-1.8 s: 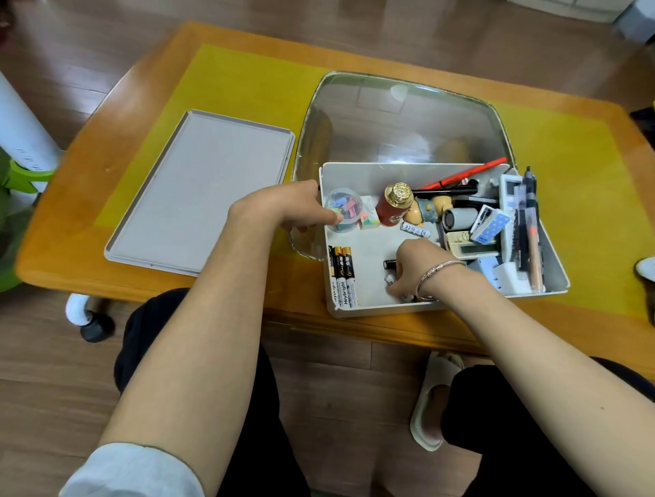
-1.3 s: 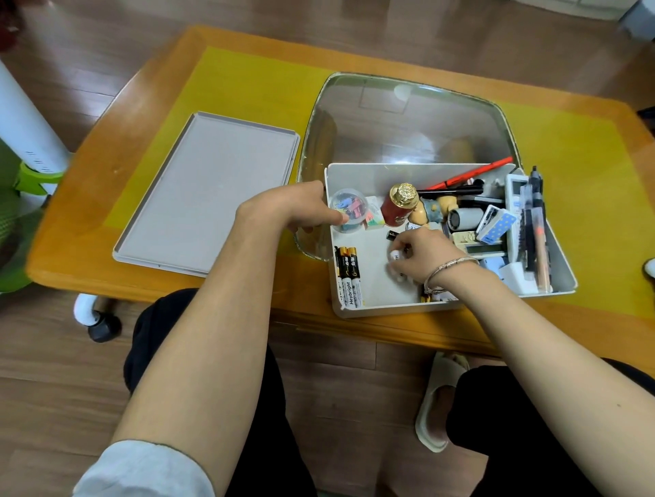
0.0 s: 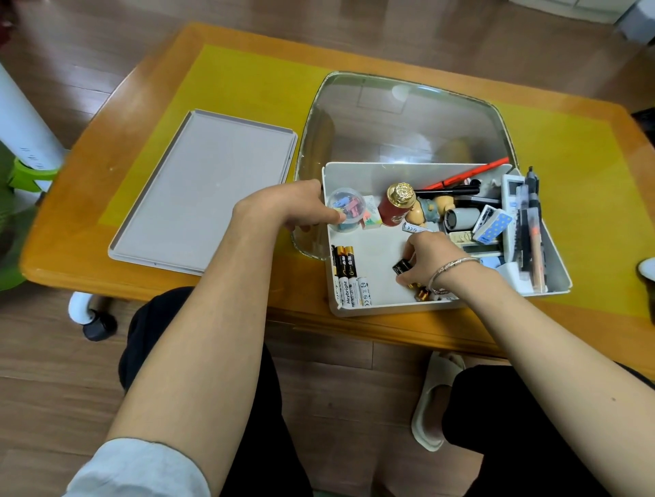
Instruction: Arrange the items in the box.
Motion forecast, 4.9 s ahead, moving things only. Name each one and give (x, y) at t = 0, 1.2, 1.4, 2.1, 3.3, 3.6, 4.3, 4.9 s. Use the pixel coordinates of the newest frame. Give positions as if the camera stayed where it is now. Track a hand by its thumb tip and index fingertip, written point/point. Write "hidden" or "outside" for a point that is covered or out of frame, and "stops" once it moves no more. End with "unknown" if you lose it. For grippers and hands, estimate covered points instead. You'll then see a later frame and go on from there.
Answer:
black and gold battery: (402, 266) (370, 254) (359, 260) stops
black and gold battery: hidden hidden hidden (387, 268) (385, 249) (367, 257) stops
right hand: (402, 276)/(412, 268) (355, 247)/(361, 242) (358, 266)/(357, 249) (425, 268)/(444, 273) (371, 260)/(375, 244) (370, 274)/(368, 242) (410, 244)/(404, 233) (421, 230)/(420, 226)

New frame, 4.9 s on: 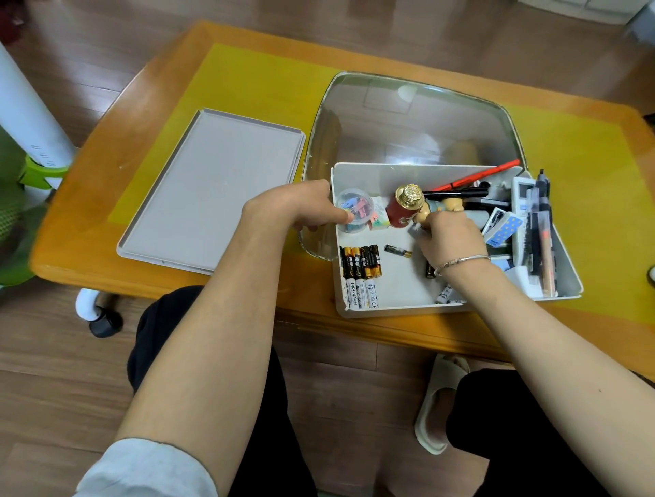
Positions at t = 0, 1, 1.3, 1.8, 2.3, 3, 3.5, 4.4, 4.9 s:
white battery: (417, 230) (383, 293) stops
black and gold battery: hidden hidden hidden hidden (432, 263) (426, 255) (389, 258) (385, 261) (385, 261)
white battery: (445, 294) (445, 294) (445, 294) (445, 294) (445, 294) (445, 294) (443, 295) (439, 297) (411, 283)
right hand: (429, 231)/(428, 228) (385, 292)/(382, 262) (384, 292)/(379, 253) (388, 287)/(370, 246) (446, 265)/(443, 267) (431, 260)/(440, 249) (383, 269)/(393, 259) (432, 291)/(454, 280) (407, 277)/(413, 279)

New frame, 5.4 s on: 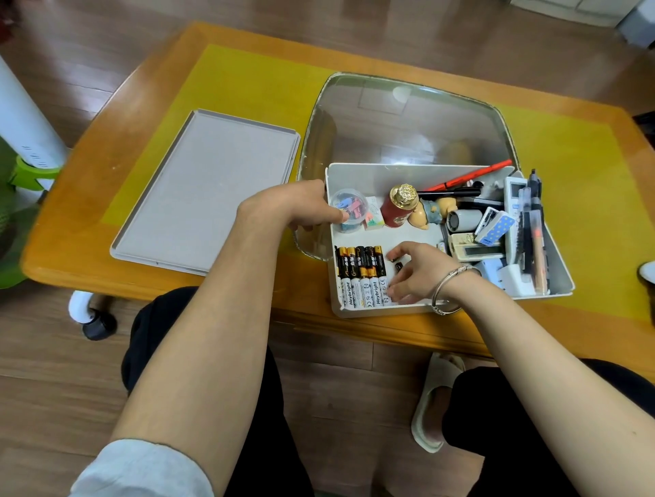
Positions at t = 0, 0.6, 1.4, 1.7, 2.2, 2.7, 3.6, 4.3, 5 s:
white battery: hidden (460, 289) (438, 294) (415, 270) (397, 255) (388, 261) stops
white battery: hidden hidden hidden hidden hidden hidden (455, 277) (432, 281) (408, 286)
right hand: (390, 297)/(387, 263) (431, 264)/(419, 250) (434, 294)/(448, 294) (408, 262)/(418, 269) (397, 245)/(402, 254) (385, 266)/(390, 251) (459, 285)/(452, 278) (443, 277)/(443, 270) (403, 286)/(408, 279)

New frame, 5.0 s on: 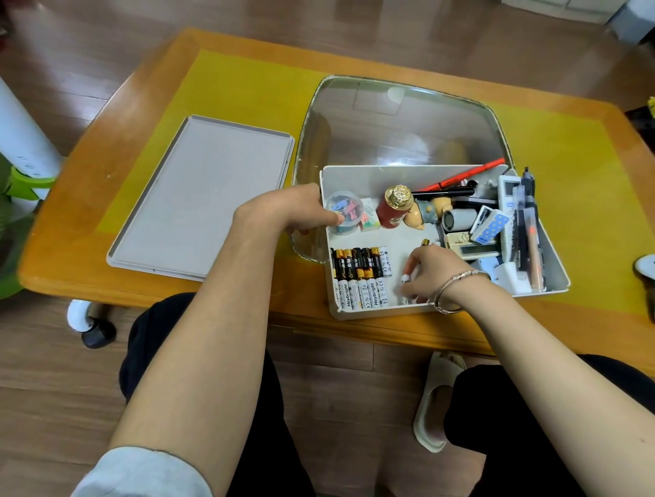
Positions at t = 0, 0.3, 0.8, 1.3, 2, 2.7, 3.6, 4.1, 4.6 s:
white battery: (405, 286) (391, 291) stops
white battery: hidden hidden hidden (450, 270) (437, 272) (426, 274) (401, 290) stops
right hand: (400, 287)/(405, 280) (394, 294)/(396, 255) (386, 288)/(383, 242) (450, 278)/(443, 263) (435, 284)/(434, 279) (430, 277)/(421, 272) (407, 298)/(399, 279) (434, 276)/(433, 266) (419, 282)/(429, 284)

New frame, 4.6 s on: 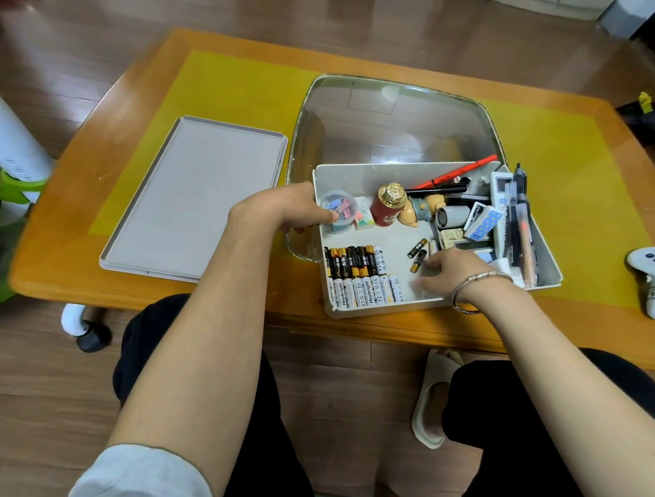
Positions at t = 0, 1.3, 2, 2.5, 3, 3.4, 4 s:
white battery: (433, 248) (411, 260) (407, 253) (405, 246) (389, 257) stops
right hand: (414, 279)/(424, 281) (426, 253)/(430, 257) (404, 261)/(412, 257) (405, 248)/(397, 240) (396, 264)/(384, 243) (389, 274)/(386, 245) (410, 269)/(389, 254)

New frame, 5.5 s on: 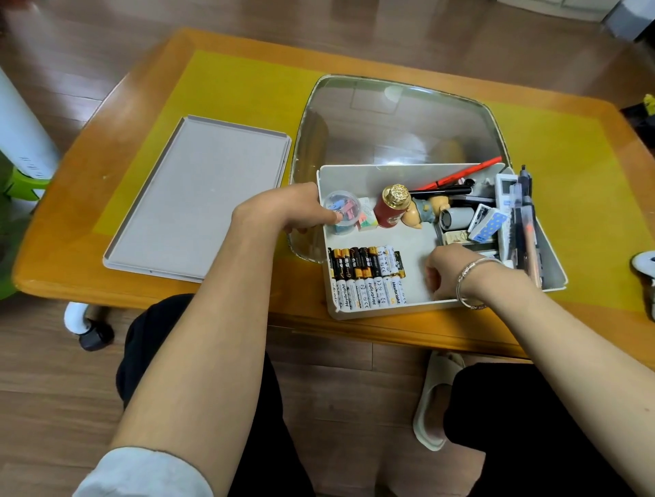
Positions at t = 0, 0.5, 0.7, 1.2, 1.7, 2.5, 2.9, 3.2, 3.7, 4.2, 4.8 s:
black and gold battery: (399, 263) (399, 263) (399, 263) (403, 276) (406, 292) (406, 290) (413, 290) stops
black and gold battery: hidden (424, 272) (421, 269) (420, 288) (420, 288) (420, 288) (420, 288) (417, 287) (404, 255) (398, 264) (397, 263)
left hand: (345, 216)/(328, 202) (343, 216)/(329, 203) (344, 215)/(330, 201) (343, 214)/(328, 202) (344, 216)/(328, 203) (334, 216)/(325, 209) (339, 217)/(321, 186) (330, 215)/(316, 183) (337, 213)/(316, 185) stops
right hand: (436, 287)/(432, 288) (418, 259)/(408, 256) (413, 259)/(403, 245) (404, 273)/(406, 267) (407, 294)/(407, 285) (401, 278)/(401, 272) (411, 276)/(407, 268) (407, 278)/(401, 267) (404, 241)/(406, 240) (410, 244)/(399, 238) (407, 267)/(388, 235)

